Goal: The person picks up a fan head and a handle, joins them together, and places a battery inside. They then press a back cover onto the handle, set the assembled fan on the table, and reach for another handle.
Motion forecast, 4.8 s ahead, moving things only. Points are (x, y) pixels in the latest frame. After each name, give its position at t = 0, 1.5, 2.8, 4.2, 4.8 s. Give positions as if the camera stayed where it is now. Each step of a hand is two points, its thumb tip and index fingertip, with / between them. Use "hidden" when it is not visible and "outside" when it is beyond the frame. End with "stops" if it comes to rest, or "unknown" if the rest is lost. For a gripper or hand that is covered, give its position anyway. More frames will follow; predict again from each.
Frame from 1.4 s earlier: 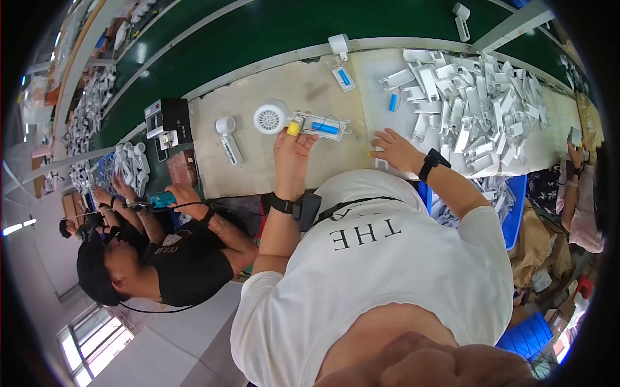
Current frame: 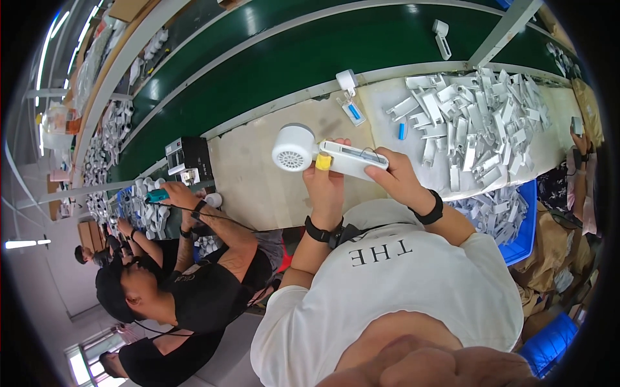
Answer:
white handheld fan: (320, 153) (209, 203) stops
white handheld fan: (350, 98) (356, 134) (387, 163) (313, 176) (316, 167)
left hand: (324, 153)/(328, 140) (341, 137)/(346, 126) (369, 179)/(366, 172) (312, 179)/(318, 168) (328, 173)/(325, 156)
right hand: (367, 169)/(370, 167) (370, 128)/(361, 99) (410, 167)/(403, 141) (339, 167)/(330, 158) (389, 153)/(386, 138)

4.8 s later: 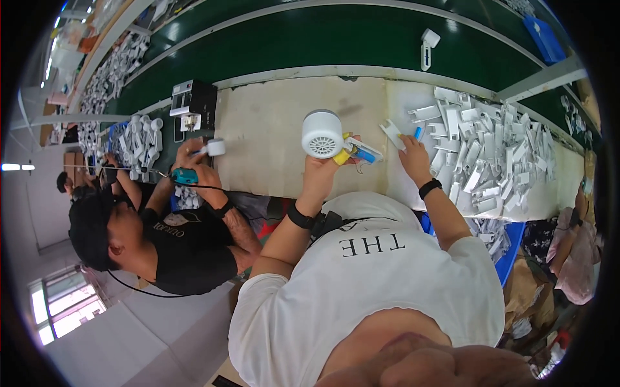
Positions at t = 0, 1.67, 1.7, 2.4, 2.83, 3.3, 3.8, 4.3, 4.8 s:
white handheld fan: (335, 141) (351, 143) (351, 145) (354, 146) (344, 125) (350, 136) (347, 134) (359, 138) (357, 133)
white handle back cover: (393, 134) (385, 154) (382, 155) (368, 146) (372, 150) (366, 141) (362, 144) (368, 153) (367, 144)
left hand: (345, 150)/(346, 133) (345, 142)/(349, 127) (346, 142)/(349, 126) (353, 141)/(348, 122) (329, 124)/(339, 110) (345, 137)/(346, 119) (339, 132)/(338, 117) (345, 137)/(351, 123) (344, 129)/(351, 119)
right hand: (400, 151)/(402, 136) (393, 172)/(393, 140) (393, 171)/(390, 142) (388, 158)/(381, 133) (391, 167)/(385, 139) (389, 152)/(382, 131) (377, 156)/(379, 134) (378, 168)/(388, 167) (371, 162)/(377, 159)

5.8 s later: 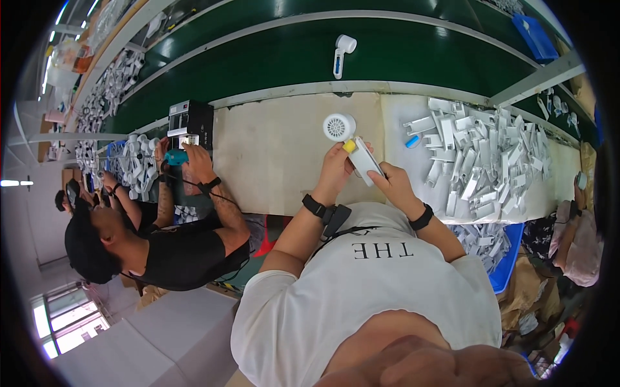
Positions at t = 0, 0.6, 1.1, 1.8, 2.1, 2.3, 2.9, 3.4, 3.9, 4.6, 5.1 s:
white handheld fan: (353, 145) (297, 61) (304, 40) (217, 138) (220, 141) (229, 161) stops
white handheld fan: (341, 55) (341, 55) (329, 50) (246, 127) (246, 135) (247, 143) stops
white handheld fan: hidden hidden hidden hidden hidden hidden (533, 101) (533, 101) (533, 101) (507, 91) (523, 120)
white handle back cover: (365, 162) (310, 96) hidden hidden hidden hidden hidden hidden hidden hidden hidden
left hand: (351, 144)/(360, 139) (307, 85)/(299, 77) (330, 67)/(322, 62) (253, 138)/(245, 137) (257, 149)/(244, 139) (283, 168)/(276, 159) (327, 199)/(339, 179) (298, 307)/(336, 295) (394, 173)/(423, 155) (387, 160)/(387, 157) (424, 146)/(426, 145)
right hand: (369, 175)/(381, 179) (382, 171)/(387, 172) (384, 169)/(386, 176) (390, 161)/(391, 166) (390, 176)/(391, 176) (385, 184)/(382, 180) outside outside (552, 158)/(552, 148) (511, 103)/(517, 101) (532, 112)/(525, 106)

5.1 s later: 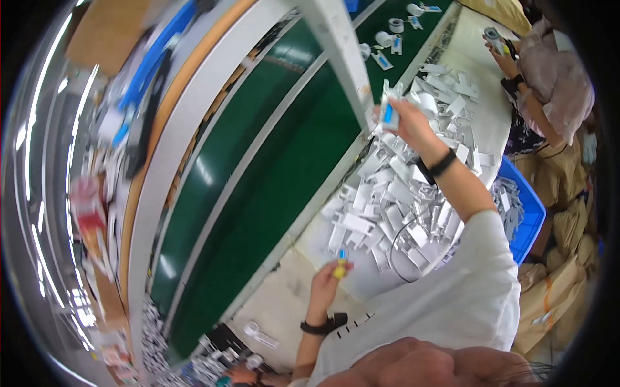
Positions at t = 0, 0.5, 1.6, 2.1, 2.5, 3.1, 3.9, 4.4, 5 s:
white handheld fan: (397, 111) (323, 302) (312, 318) (312, 315) (314, 318) (315, 318) (309, 321) (310, 318) (324, 316)
left hand: (338, 269)/(343, 260) (312, 306)/(316, 291) (305, 325)/(304, 316) (311, 326)/(305, 318) (315, 334)/(307, 319) (318, 331)/(308, 320) (306, 334)/(300, 321) (300, 328)/(302, 318) (292, 335)/(304, 322)
right hand: (391, 101)/(381, 103) (334, 314)/(334, 306) (319, 317)/(312, 314) (320, 323)/(313, 326) (321, 330)/(315, 333) (321, 329)/(317, 331) (318, 329)/(307, 333) (313, 326)/(298, 319) (337, 320)/(312, 293)

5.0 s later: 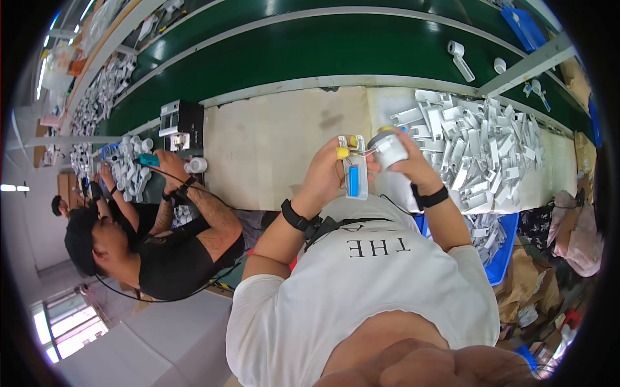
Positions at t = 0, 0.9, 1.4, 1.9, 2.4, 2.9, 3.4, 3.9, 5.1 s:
white handheld fan: (368, 160) (388, 161) (388, 160) (385, 162) (372, 172) (368, 175) (355, 159) (346, 154) (361, 157)
left hand: (344, 143)/(364, 143) (371, 170)/(375, 166) (368, 171)/(370, 166) (370, 180)/(366, 167) (364, 194)/(359, 181) (358, 188)/(360, 187) (354, 157)/(362, 155) (351, 161)/(357, 151) (353, 168)/(360, 161)
right hand: (388, 171)/(383, 127) (404, 152)/(413, 148) (407, 151)/(412, 154) (401, 178)/(388, 146) (380, 171)/(371, 147) (374, 176)/(366, 155) (413, 162)/(422, 145) (416, 170)/(412, 148) (380, 131)/(374, 126)

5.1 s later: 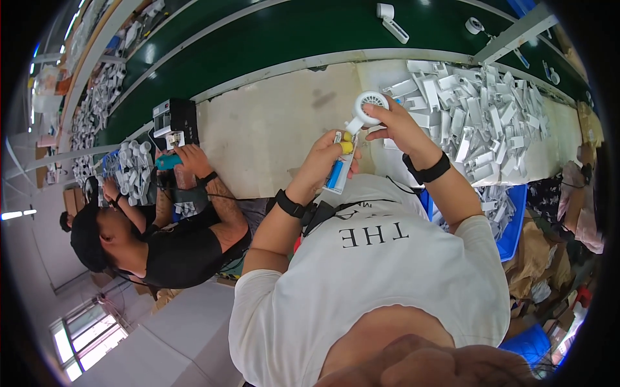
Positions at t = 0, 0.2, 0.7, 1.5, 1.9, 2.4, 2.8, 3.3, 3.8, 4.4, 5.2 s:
white handheld fan: (353, 134) (352, 133) (362, 126) (368, 121) (364, 129) (355, 136) (360, 143) (363, 126) (356, 130) (374, 127) (374, 130)
left hand: (345, 146)/(353, 138) (344, 145)/(349, 139) (353, 133)/(351, 127) (353, 133)/(354, 128) (356, 135)/(362, 134) (350, 144)/(352, 141) (344, 137)/(350, 135) (337, 137)/(336, 127) (341, 122)/(343, 116) (351, 134)/(355, 131) (362, 151)/(358, 139)
right hand: (369, 104)/(364, 101) (371, 107)/(364, 103) (384, 113)/(370, 109) (386, 119)/(384, 87) (399, 116)/(375, 85) (396, 120)/(371, 100) (391, 113)/(370, 103) (380, 150)/(384, 99) (391, 114)/(374, 107) (397, 142)/(397, 95) (392, 146)/(379, 93)

